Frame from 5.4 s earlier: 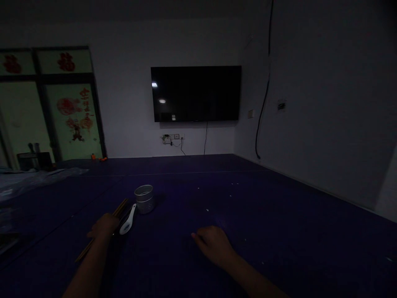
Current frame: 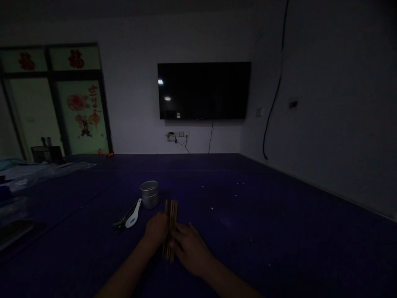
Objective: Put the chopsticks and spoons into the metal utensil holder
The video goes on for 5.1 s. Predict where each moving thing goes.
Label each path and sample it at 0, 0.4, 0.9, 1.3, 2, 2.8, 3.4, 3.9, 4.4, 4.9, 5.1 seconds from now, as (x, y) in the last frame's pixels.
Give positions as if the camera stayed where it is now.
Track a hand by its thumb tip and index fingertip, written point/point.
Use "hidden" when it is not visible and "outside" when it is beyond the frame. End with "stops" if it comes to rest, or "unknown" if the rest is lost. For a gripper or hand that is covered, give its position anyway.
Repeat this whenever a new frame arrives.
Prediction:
right hand: (171, 247)/(165, 233) (163, 275)/(164, 233) (165, 260)/(165, 230) (163, 261)/(166, 228) (164, 260)/(167, 226) (165, 254)/(167, 225) (166, 252)/(166, 228) (166, 252)/(166, 232) (168, 247)/(170, 225) (177, 242)/(170, 226) (177, 243)/(169, 229)

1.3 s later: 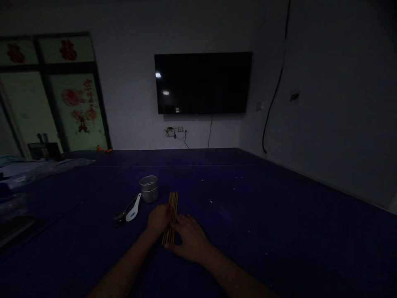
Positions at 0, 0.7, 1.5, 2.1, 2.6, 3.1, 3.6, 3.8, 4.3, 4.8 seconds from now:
right hand: (164, 252)/(166, 221) (165, 251)/(167, 219) (166, 246)/(168, 218) (167, 244)/(166, 221) (167, 244)/(166, 224) (169, 239)/(170, 218) (177, 234)/(170, 219) (177, 235)/(169, 222) (165, 253)/(167, 222) (166, 252)/(167, 223)

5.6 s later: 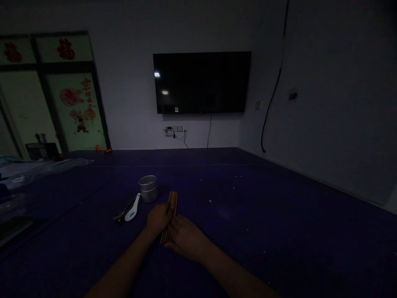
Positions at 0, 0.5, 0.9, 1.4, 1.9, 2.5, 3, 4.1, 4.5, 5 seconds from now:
white ceramic soup spoon: (133, 209) (133, 209) (133, 209) (133, 209) (133, 209) (133, 209) (133, 209) (133, 209) (133, 209) (138, 197)
left hand: (173, 207)/(171, 208) (175, 202)/(170, 214) (171, 204)/(170, 213) (164, 213)/(161, 217) (167, 209)/(164, 215) (168, 209)/(167, 214) (172, 209)/(167, 215) (169, 209)/(163, 215) (167, 208)/(161, 215) (141, 200)/(136, 203)
right hand: (163, 248)/(164, 228) (164, 237)/(166, 225) (165, 234)/(166, 219) (171, 233)/(171, 224) (170, 236)/(170, 219) (169, 238)/(169, 216) (170, 236)/(170, 216) (169, 237)/(166, 218) (168, 237)/(165, 218) (179, 223)/(177, 220)

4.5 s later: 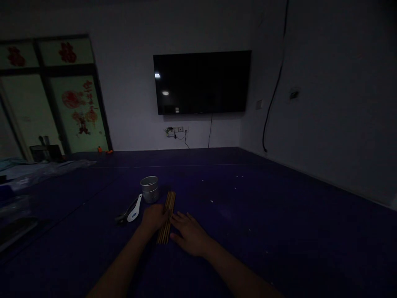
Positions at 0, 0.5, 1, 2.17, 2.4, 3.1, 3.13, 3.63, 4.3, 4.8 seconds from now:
white ceramic soup spoon: (135, 209) (140, 198) (140, 201) (174, 198) (177, 212) stops
shiny steel spoon: (126, 212) (126, 212) (126, 212) (126, 212) (126, 212) (126, 212) (126, 212) (126, 212) (131, 207) (133, 204)
left hand: (169, 208)/(163, 215) (143, 201)/(139, 203) (138, 206)/(137, 208) (177, 197)/(176, 200) (182, 203)/(177, 210) (179, 208)/(178, 209) (179, 209)/(178, 209) (175, 211)/(177, 208) (138, 195)/(135, 195) (128, 208)/(130, 210)
right hand: (170, 237)/(167, 218) (181, 223)/(179, 220) (185, 223)/(184, 222) (181, 227)/(177, 216) (178, 232)/(178, 221) (182, 229)/(178, 228) (182, 229)/(178, 227) (179, 229)/(174, 225) (179, 227)/(174, 220) (180, 231)/(173, 224)

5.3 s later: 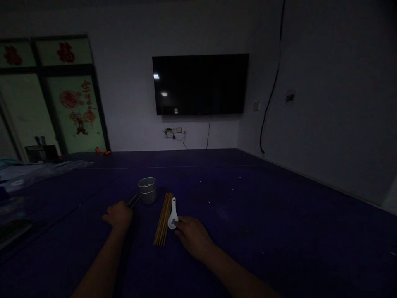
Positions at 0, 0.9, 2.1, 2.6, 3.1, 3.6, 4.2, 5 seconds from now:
shiny steel spoon: (144, 204) (173, 201) (182, 214) stops
right hand: (177, 233)/(170, 226) (179, 222)/(175, 212) (182, 230)/(182, 232) (183, 230)/(181, 231) (179, 230)/(179, 232) (181, 229)/(180, 233) (177, 227)/(178, 228) (177, 223)/(177, 229)

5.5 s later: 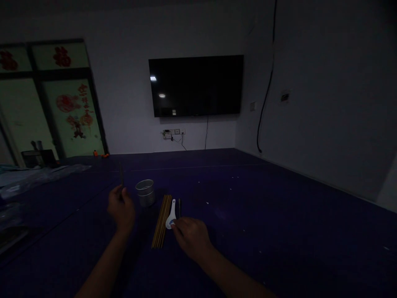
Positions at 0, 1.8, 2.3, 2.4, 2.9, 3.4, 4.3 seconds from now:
long thin dark metal spoon: (122, 184) hidden (188, 213) (188, 213) (187, 213) (187, 213) (181, 212)
left hand: (124, 190)/(122, 188) (169, 212)/(170, 209) (168, 213)/(172, 210) unknown

